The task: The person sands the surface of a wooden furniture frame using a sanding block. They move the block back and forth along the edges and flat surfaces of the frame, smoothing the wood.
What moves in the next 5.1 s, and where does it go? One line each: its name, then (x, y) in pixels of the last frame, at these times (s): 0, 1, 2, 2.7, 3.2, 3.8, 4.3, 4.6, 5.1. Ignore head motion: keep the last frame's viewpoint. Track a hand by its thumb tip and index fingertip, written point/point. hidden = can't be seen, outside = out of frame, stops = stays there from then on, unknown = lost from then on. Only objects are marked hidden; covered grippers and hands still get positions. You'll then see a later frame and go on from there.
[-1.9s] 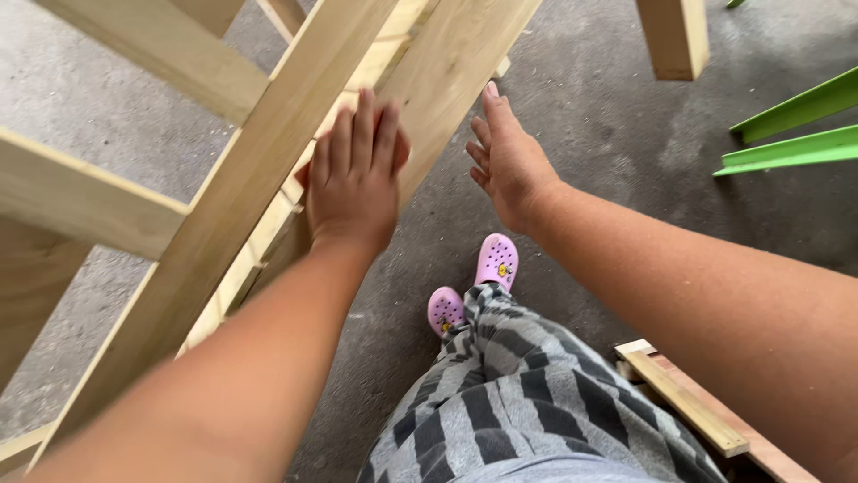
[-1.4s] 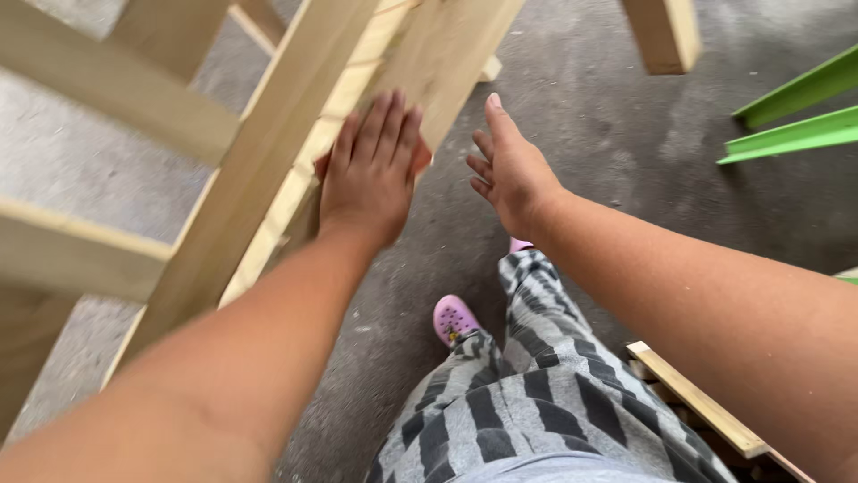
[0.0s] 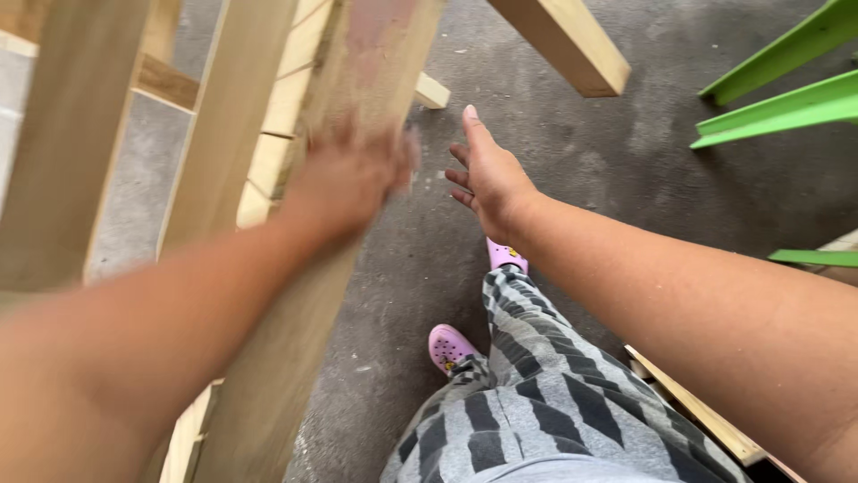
orange sandpaper: (369, 161) (320, 241) (292, 167) hidden hidden outside outside (314, 8) (294, 117)
left hand: (386, 178)/(399, 136) (355, 256)/(378, 203) (331, 188)/(312, 134) outside/(359, 5) outside outside outside (338, 4)/outside (327, 75)/(274, 45)
right hand: (471, 113)/(471, 131) (425, 130)/(416, 144) (404, 130)/(402, 139) (439, 91)/(435, 112) (438, 76)/(432, 103) (444, 71)/(439, 97) (432, 48)/(424, 74) (418, 22)/(417, 54) (417, 45)/(419, 69)

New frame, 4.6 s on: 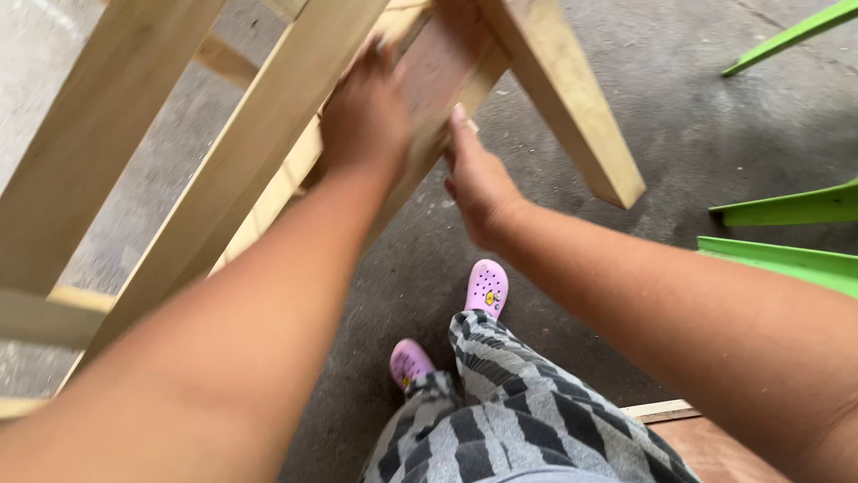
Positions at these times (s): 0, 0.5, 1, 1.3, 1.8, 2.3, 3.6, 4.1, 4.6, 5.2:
orange sandpaper: (365, 64) (313, 168) (250, 263) (241, 316) (383, 116) (296, 286) (435, 95) (392, 170) (320, 269) (427, 66)
left hand: (388, 71)/(379, 46) (357, 137)/(314, 100) (271, 287)/(261, 239) (276, 323)/(288, 274) (430, 122)/(445, 69) (318, 308)/(353, 279) (458, 134)/(486, 106) (407, 194)/(441, 160) (326, 291)/(369, 258) (460, 112)/(479, 88)
right hand: (460, 112)/(452, 124) (451, 133)/(450, 138) (430, 195)/(437, 199) (432, 208)/(436, 209) (449, 216)/(456, 218) (442, 204)/(440, 204) (507, 159)/(494, 169) (505, 163)/(493, 174) (476, 171)/(467, 180) (499, 171)/(490, 180)

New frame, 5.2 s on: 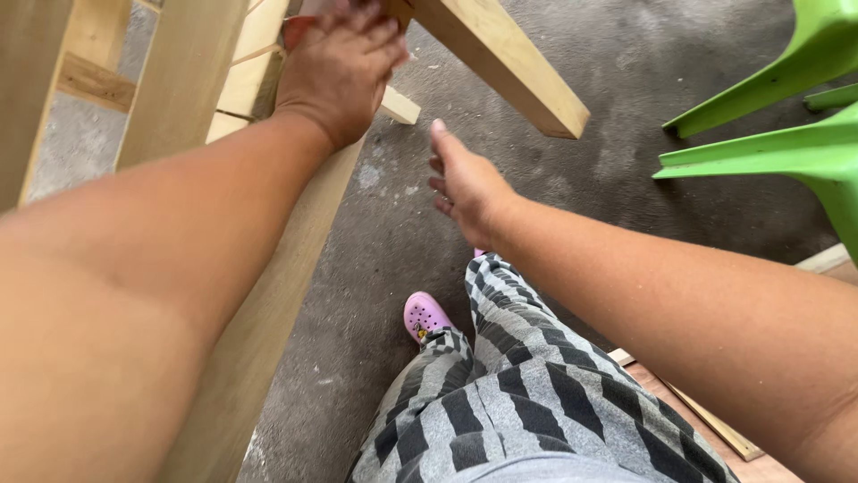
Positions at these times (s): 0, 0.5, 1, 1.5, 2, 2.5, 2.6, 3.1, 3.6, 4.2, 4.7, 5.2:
orange sandpaper: (335, 38) (358, 30) (373, 35) (294, 278) (282, 288) (351, 54) (331, 134) (360, 68) (373, 33) (262, 212) (257, 173) (292, 4)
left hand: (383, 78)/(396, 49) (387, 64)/(398, 32) (397, 66)/(415, 33) (300, 306)/(330, 274) (288, 319)/(319, 309) (385, 91)/(402, 52) (328, 164)/(360, 122) (383, 100)/(400, 61) (396, 77)/(412, 44) (297, 235)/(313, 187) (311, 179)/(306, 136) outside
right hand: (439, 127)/(437, 144) (447, 104)/(441, 126) (449, 90)/(437, 115) (382, 142)/(385, 162) (402, 151)/(399, 171) (475, 110)/(462, 140) (474, 101)/(461, 132) (470, 84)/(457, 117) (453, 87)/(442, 119) (406, 109)/(411, 126) (412, 113)/(420, 128) (404, 99)/(411, 115)

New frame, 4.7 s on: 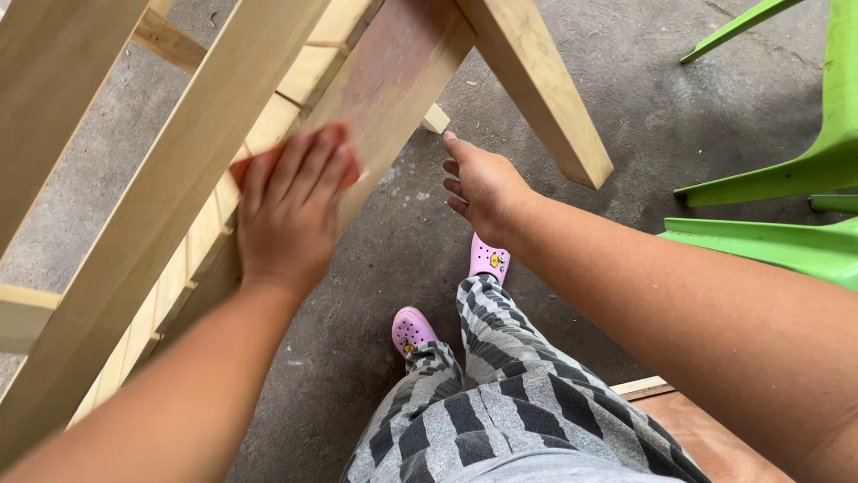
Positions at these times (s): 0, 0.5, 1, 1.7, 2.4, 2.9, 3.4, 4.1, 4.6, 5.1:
orange sandpaper: (295, 164) (366, 15) (359, 37) (339, 47) (99, 414) (264, 170) (292, 154) (328, 130) (323, 163) (290, 211)
left hand: (344, 180)/(349, 139) outside (390, 14)/outside (379, 28)/outside (114, 408)/(122, 393) (301, 150)/(294, 132) (336, 154)/(316, 114) (363, 168)/(391, 134) (353, 196)/(386, 164) (325, 244)/(346, 208)
right hand: (451, 138)/(452, 151) (446, 124)/(447, 137) (441, 96)/(435, 113) (436, 51)/(436, 90) (362, 180)/(392, 183) (389, 132)/(403, 155) (409, 100)/(417, 117) (400, 123)/(407, 141) (411, 138)/(407, 153) (453, 112)/(438, 135)

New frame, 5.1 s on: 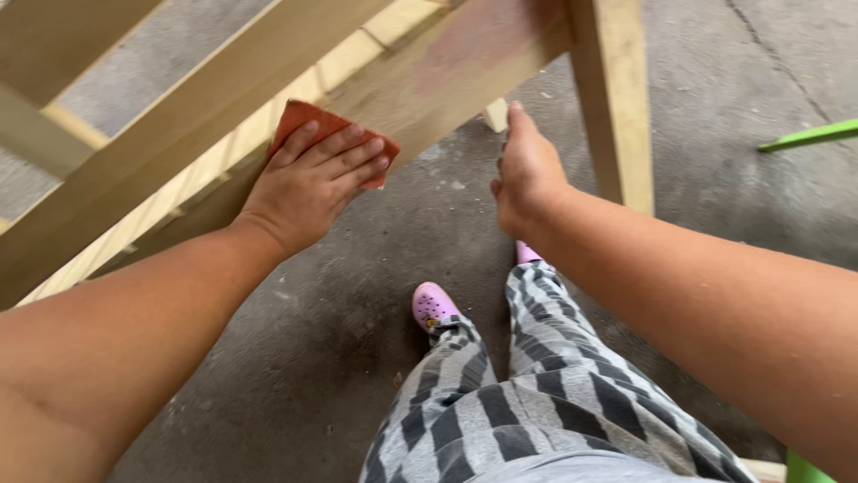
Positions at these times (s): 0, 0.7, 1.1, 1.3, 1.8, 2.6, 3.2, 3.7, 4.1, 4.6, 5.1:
orange sandpaper: (332, 142) (503, 39) (423, 103) (510, 36) (208, 267) (105, 271) (317, 92) (44, 250) outside outside outside
left hand: (353, 186)/(385, 160) (511, 93)/(543, 69) (442, 149)/(474, 119) (510, 90)/(548, 67) (215, 306)/(271, 289) (155, 283)/(149, 243) (359, 88)/(358, 54) (82, 248)/(90, 229) outside outside outside
right hand: (519, 105)/(496, 124) (577, 75)/(548, 99) (576, 73)/(548, 96) (573, 73)/(545, 98) (426, 135)/(421, 151) (405, 154)/(405, 169) (478, 82)/(481, 109) (467, 32)/(459, 60) outside outside outside

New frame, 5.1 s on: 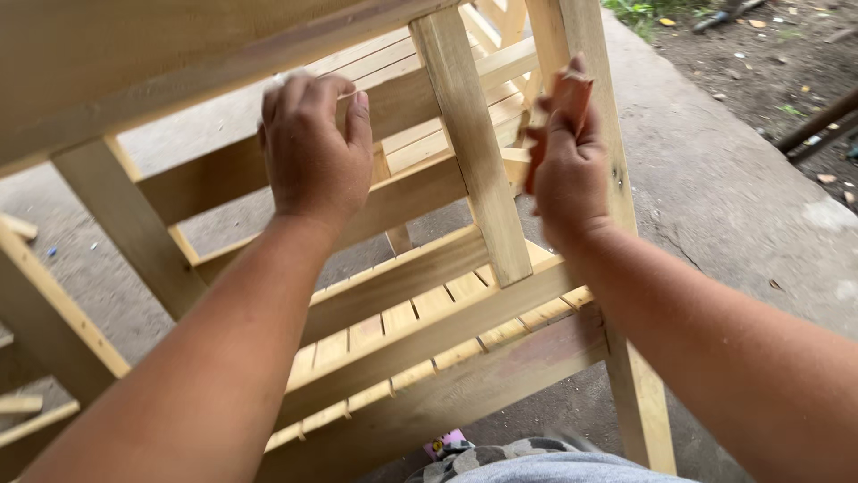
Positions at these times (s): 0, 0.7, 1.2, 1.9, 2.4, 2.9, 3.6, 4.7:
orange sandpaper: (560, 127) (476, 79) (467, 61) (488, 138) (464, 35) (462, 56) (489, 183) (485, 104)
left hand: (362, 90)/(352, 94) (382, 88)/(365, 109) (383, 84)/(362, 104) (383, 84)/(363, 108) (383, 83)/(363, 106) (383, 87)/(363, 110) (384, 84)/(363, 105) (382, 88)/(365, 103)
right hand: (547, 115)/(557, 76) (482, 77)/(475, 77) (477, 60)/(464, 77) (491, 126)/(481, 138) (473, 30)/(456, 45) (462, 98)/(447, 52) (476, 209)/(467, 165) (478, 105)/(479, 82)

